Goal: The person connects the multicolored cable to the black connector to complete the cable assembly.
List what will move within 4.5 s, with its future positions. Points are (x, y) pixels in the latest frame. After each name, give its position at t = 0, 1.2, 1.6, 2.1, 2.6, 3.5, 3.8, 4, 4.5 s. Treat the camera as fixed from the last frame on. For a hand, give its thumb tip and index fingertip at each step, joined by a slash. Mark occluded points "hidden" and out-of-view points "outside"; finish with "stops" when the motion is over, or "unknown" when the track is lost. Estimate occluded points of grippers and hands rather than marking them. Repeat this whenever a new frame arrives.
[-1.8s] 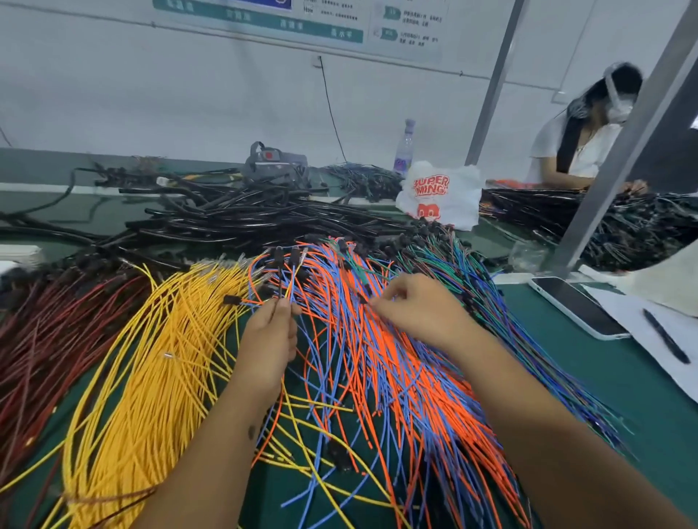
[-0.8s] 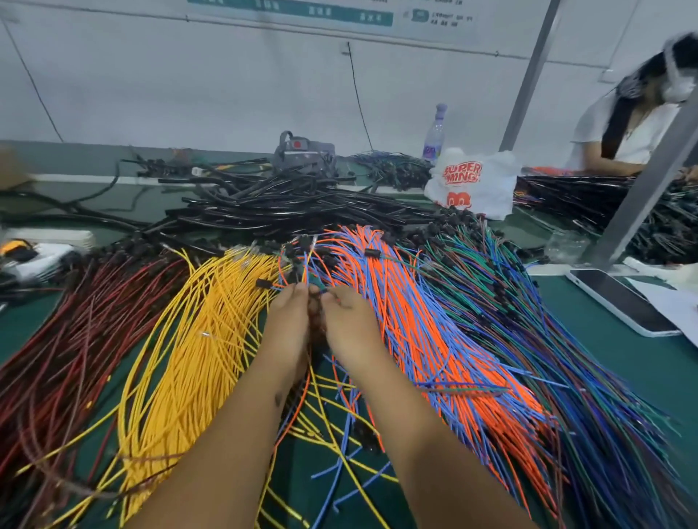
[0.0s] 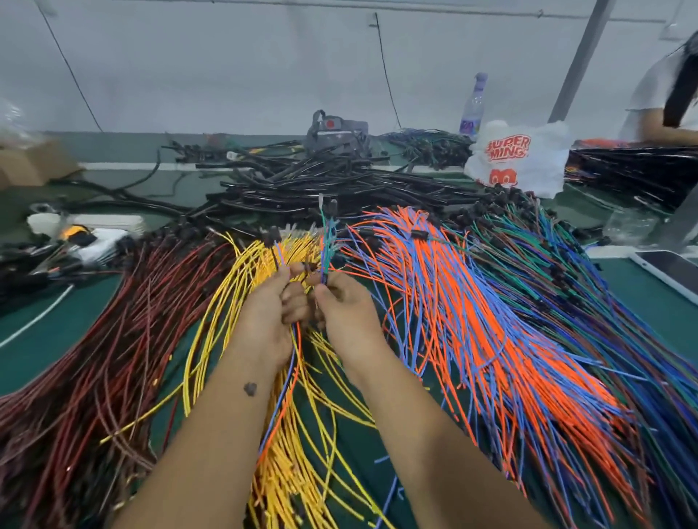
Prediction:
multicolored wire bundle with black connectors: (300, 333) (306, 337) (312, 330) (319, 328) (363, 275) (405, 233) (434, 285) (426, 282) (413, 268)
single yellow wire: hidden hidden hidden hidden (462, 477) (462, 477) (462, 477) (462, 477) (436, 479)
left hand: (287, 265)/(303, 269) (317, 262)/(326, 264) (317, 264)/(328, 266) (332, 277)/(344, 295) (325, 293)/(331, 317) (321, 275)/(319, 304) (336, 316)/(331, 344) (308, 317)/(294, 335) (296, 292)/(293, 323)
right hand: (320, 289)/(307, 293) (317, 248)/(325, 272) (323, 236)/(312, 242) (321, 255)/(349, 279) (453, 209)/(469, 227) (370, 356)/(352, 357) (426, 355)/(394, 364) (485, 346)/(462, 356) (409, 491)/(449, 455)

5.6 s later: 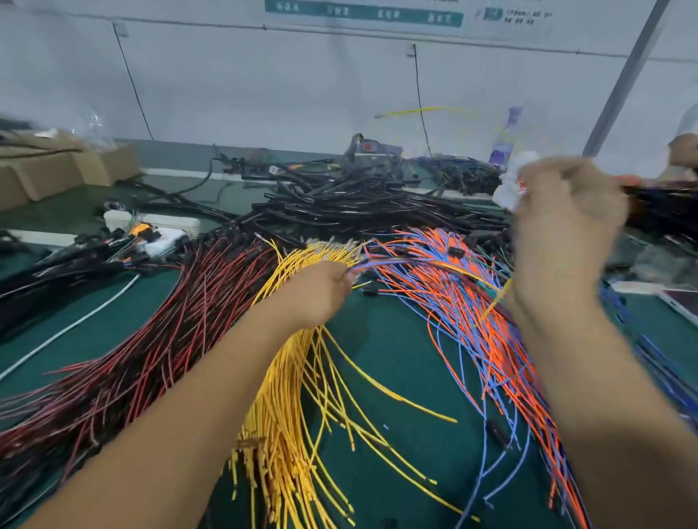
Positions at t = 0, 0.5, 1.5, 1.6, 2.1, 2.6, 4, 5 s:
multicolored wire bundle with black connectors: (436, 264) (470, 291) (481, 270) (485, 271) (488, 275) (490, 281) (466, 293) (492, 285)
left hand: (347, 271)/(343, 291) (349, 300)/(351, 322) (361, 305)/(355, 320) (358, 306)/(361, 313) (355, 310)/(363, 296) (355, 291)/(356, 287) (302, 253)/(348, 254) (334, 257)/(342, 245)
right hand: (522, 172)/(522, 179) (402, 267)/(392, 292) (365, 293)/(365, 304) (368, 292)/(366, 301) (364, 301)/(364, 302) (370, 298)/(370, 295) (336, 313)/(333, 307) (367, 309)/(364, 310)

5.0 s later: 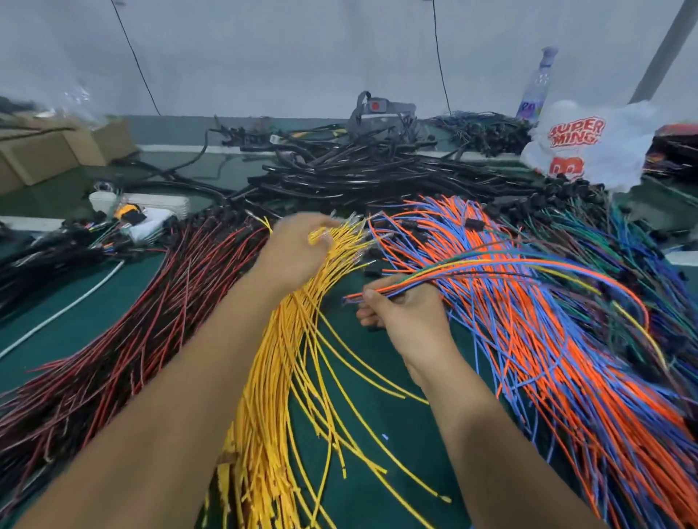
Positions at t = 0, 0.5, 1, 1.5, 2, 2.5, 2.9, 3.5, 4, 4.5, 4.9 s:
multicolored wire bundle with black connectors: (518, 264) (505, 271) (522, 268) (526, 259) (518, 276) (521, 269) (526, 295) (525, 287) (516, 293) (499, 282) (468, 287)
black sleeve tube: hidden hidden (216, 327) (229, 324) (220, 325) (233, 322) (225, 318) (221, 310) (233, 307) (238, 323) (220, 304)
left hand: (331, 235)/(340, 221) (280, 215)/(281, 207) (342, 267)/(337, 257) (350, 284)/(358, 271) (349, 274)/(357, 269) (352, 295)/(361, 282) (351, 286)/(362, 273) (355, 292)/(364, 290) (363, 303)/(364, 303) (370, 286)/(375, 287) (361, 304)/(349, 294)
right hand: (368, 294)/(363, 296) (362, 294)/(360, 296) (382, 285)/(377, 284) (386, 273)/(381, 274) (382, 274)/(376, 275) (376, 279)/(370, 280) (375, 279)/(372, 279) (370, 285)/(373, 283) (395, 255)/(377, 289) (382, 254)/(375, 268) (426, 247)/(413, 280)

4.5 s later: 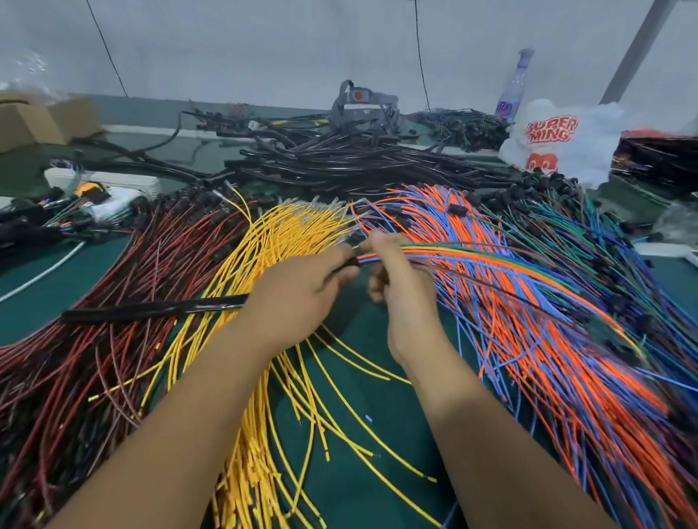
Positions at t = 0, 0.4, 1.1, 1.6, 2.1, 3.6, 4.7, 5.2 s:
multicolored wire bundle with black connectors: (485, 261) (453, 268) (422, 259) (377, 265) (353, 280) (346, 272) stops
black sleeve tube: (213, 304) (192, 285) (212, 298) (173, 292) (208, 293) (194, 291) (195, 305) (206, 309)
left hand: (353, 268)/(358, 269) (344, 287)/(332, 277) (347, 262)/(332, 282) (313, 268)/(295, 290) (349, 281)/(334, 287) (349, 276)/(337, 281) (353, 280)/(346, 278) (366, 287)/(354, 288)
right hand: (368, 231)/(360, 247) (412, 228)/(398, 260) (362, 236)/(365, 242) (412, 221)/(383, 259) (362, 236)/(321, 251) (365, 240)/(356, 268) (376, 232)/(368, 261) (364, 238)/(350, 266)

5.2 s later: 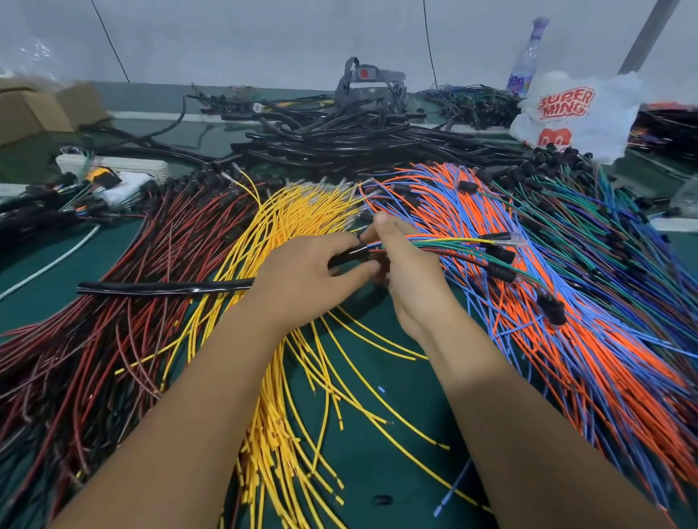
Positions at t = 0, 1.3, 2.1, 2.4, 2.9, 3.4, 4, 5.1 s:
multicolored wire bundle with black connectors: (354, 253) (362, 237) (359, 250) (352, 257) (355, 261) (344, 239) (343, 234) (348, 234)
black sleeve tube: (220, 287) (208, 278) (197, 273) (190, 286) (210, 280) (193, 292) (183, 301) (196, 298)
left hand: (376, 263)/(364, 265) (363, 250)/(354, 241) (347, 261)/(358, 251) (366, 267)/(348, 265) (386, 280)/(367, 254) (352, 240)/(329, 266) (337, 225)/(338, 262) (351, 240)/(363, 228)
right hand: (373, 215)/(360, 243) (384, 209)/(350, 236) (428, 197)/(405, 206) (413, 206)/(388, 226) (384, 215)/(371, 241) (394, 221)/(390, 221) (370, 236)/(369, 230) (378, 229)/(379, 225)

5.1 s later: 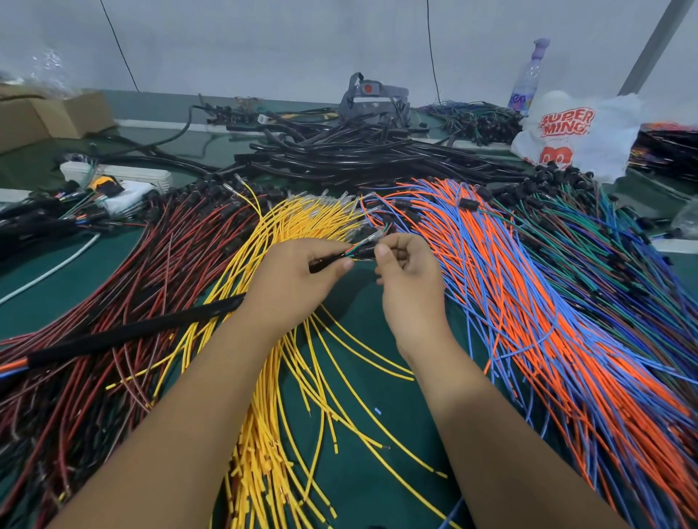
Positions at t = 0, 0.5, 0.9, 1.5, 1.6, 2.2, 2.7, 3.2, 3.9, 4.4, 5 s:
multicolored wire bundle with black connectors: (347, 253) (343, 261) (338, 269) (241, 231) (172, 191) outside outside stops
black sleeve tube: (191, 316) (183, 305) (179, 297) (172, 263) (99, 235) outside outside stops
red and black wire with connector: hidden hidden hidden hidden hidden hidden (109, 294) (50, 308) (290, 311) (270, 308) (294, 311)
left hand: (351, 256)/(363, 244) (345, 261)/(356, 242) (341, 270)/(354, 249) (260, 232)/(253, 241) (217, 198)/(207, 219) outside (125, 245)/(133, 250) (30, 193)/(46, 198) (314, 230)/(331, 237) (263, 226)/(284, 224) (296, 235)/(321, 233)
right hand: (378, 246)/(379, 242) (380, 241)/(376, 230) (366, 252)/(366, 244) (372, 252)/(380, 219) (332, 278)/(335, 225) (256, 344)/(232, 310) (260, 342)/(235, 313) (263, 337)/(241, 316) (334, 300)/(335, 299) (327, 293)/(329, 295) (314, 324)/(321, 327)

